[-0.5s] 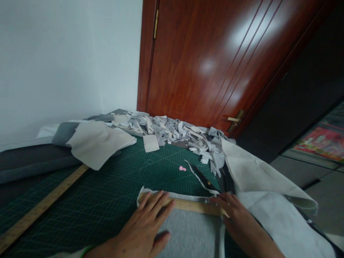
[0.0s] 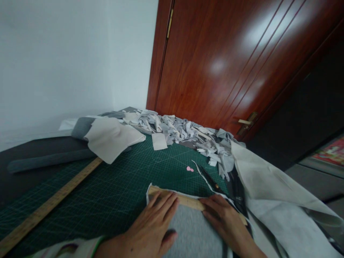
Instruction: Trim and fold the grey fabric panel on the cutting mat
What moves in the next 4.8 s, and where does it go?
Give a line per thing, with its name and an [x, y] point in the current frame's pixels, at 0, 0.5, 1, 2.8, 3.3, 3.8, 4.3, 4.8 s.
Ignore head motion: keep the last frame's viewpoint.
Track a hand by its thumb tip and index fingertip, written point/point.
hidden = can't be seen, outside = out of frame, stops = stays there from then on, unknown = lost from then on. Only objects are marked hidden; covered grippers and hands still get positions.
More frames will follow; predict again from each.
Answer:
black scissors: [215, 185] [215, 185] [215, 185] [253, 174] [219, 168] [215, 166] hidden hidden
left hand: [170, 234]/[181, 203] [169, 234]/[178, 204] [170, 235]/[175, 204] [166, 228]/[175, 205] [161, 220]/[174, 203] [161, 220]/[174, 204] [160, 220]/[174, 204] [163, 232]/[175, 205]
right hand: [205, 211]/[198, 203] [205, 211]/[198, 205] [205, 211]/[198, 206] [252, 164]/[251, 162] [217, 166]/[214, 165] [215, 168]/[212, 164] [187, 167]/[188, 165] [184, 167]/[186, 166]

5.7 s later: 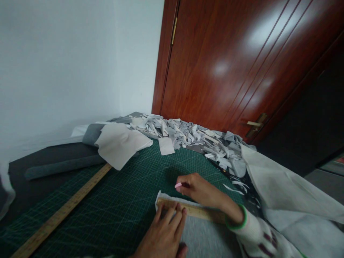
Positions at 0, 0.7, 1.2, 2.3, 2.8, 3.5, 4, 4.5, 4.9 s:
short wooden ruler: [204, 214] [254, 225] [252, 224] [252, 222] [252, 224] [249, 223] [194, 212] [203, 212] [207, 212]
pink tailor's chalk: [178, 185] [166, 195] [163, 197] [177, 200] [178, 200] [181, 201] [191, 202] hidden hidden
left hand: [178, 244]/[187, 214] [185, 244]/[186, 215] [185, 243]/[186, 216] [191, 247]/[188, 214] [188, 246]/[188, 213] [182, 245]/[187, 215] [181, 246]/[186, 215] [181, 243]/[187, 214] [180, 241]/[186, 212]
right hand: [177, 188]/[183, 196] [165, 194]/[168, 202] [163, 195]/[166, 204] [182, 200]/[180, 204] [180, 202]/[182, 205] [184, 204]/[184, 207] [195, 203]/[194, 210] [211, 207]/[211, 215] [218, 208]/[216, 215]

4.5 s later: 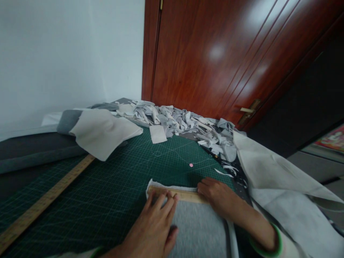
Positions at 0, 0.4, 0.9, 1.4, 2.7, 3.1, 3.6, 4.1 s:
short wooden ruler: [193, 197] [197, 197] [198, 197] [198, 197] [201, 197] [203, 204] [208, 205] [194, 203]
left hand: [171, 227]/[178, 200] [171, 225]/[177, 199] [173, 225]/[177, 199] [172, 226]/[177, 199] [172, 222]/[182, 198] [178, 232]/[195, 212] [209, 254]/[217, 216] [215, 236]/[222, 205]
right hand: [201, 191]/[201, 198] [208, 192]/[206, 198] [224, 195]/[217, 198] [233, 196]/[224, 198] [219, 182]/[215, 191] [220, 186]/[216, 194] [221, 185]/[216, 192] [224, 182]/[221, 189]

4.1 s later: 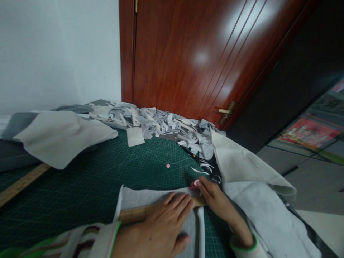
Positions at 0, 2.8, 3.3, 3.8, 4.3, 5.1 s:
short wooden ruler: [167, 207] [166, 198] [167, 198] stops
pink tailor's chalk: [197, 183] [198, 184] [192, 189] [186, 192] hidden hidden
left hand: [185, 239]/[194, 206] [181, 220]/[187, 206] [179, 220]/[185, 207] [179, 215]/[185, 205] [180, 216]/[185, 205] [172, 223]/[186, 208]
right hand: [196, 181]/[194, 189] [199, 183]/[196, 190] [194, 188]/[193, 196] [188, 192]/[188, 197] [194, 191]/[193, 196] [206, 191]/[203, 196]

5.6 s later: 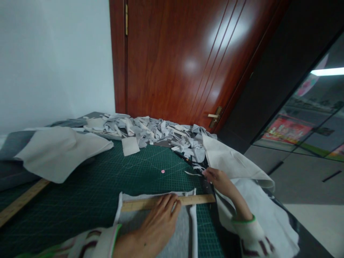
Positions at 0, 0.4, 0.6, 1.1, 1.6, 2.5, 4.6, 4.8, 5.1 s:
short wooden ruler: [169, 202] [174, 215] [172, 214] [175, 213] [172, 222] [164, 172] hidden [113, 175] [97, 183]
grey fabric panel: [156, 229] [156, 229] [156, 229] [156, 229] [156, 229] [140, 256] [145, 204] [145, 212] [147, 211]
pink tailor's chalk: [204, 173] [175, 164] [168, 164] stops
left hand: [165, 219]/[180, 206] [175, 221]/[181, 207] [176, 220]/[179, 209] [175, 222]/[179, 204] [172, 233]/[174, 221] [144, 194]/[142, 199] [144, 161]/[142, 163] [148, 175]/[147, 170] [158, 223]/[163, 207]
right hand: [204, 171]/[206, 179] [174, 164]/[177, 167] [166, 166]/[171, 168] [177, 189]/[178, 183] [182, 191]/[188, 198] [182, 222]/[188, 225] [204, 233]/[201, 231] [177, 253]/outside [186, 246]/[182, 233]

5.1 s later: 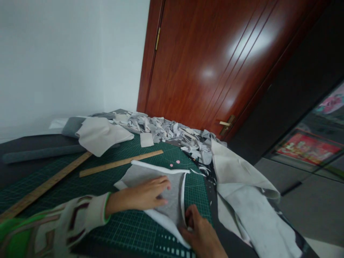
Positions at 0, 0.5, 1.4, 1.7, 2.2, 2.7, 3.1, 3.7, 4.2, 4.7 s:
thin white fabric strip: [198, 173] [198, 173] [198, 173] [198, 173] [198, 173] [198, 173] [196, 171] [216, 138] hidden hidden
left hand: [164, 202]/[169, 191] [172, 226]/[181, 198] [184, 242]/[188, 195] [186, 245]/[188, 195] [188, 248]/[188, 193] [189, 247]/[188, 194] unknown
right hand: [185, 228]/[183, 217] [196, 223]/[191, 208] [198, 222]/[187, 208] [201, 224]/[187, 216] [202, 239]/[188, 231] [203, 172]/[203, 168] [200, 169]/[201, 169] [217, 131]/[219, 138] [207, 159]/[209, 161] [204, 170]/[205, 167]

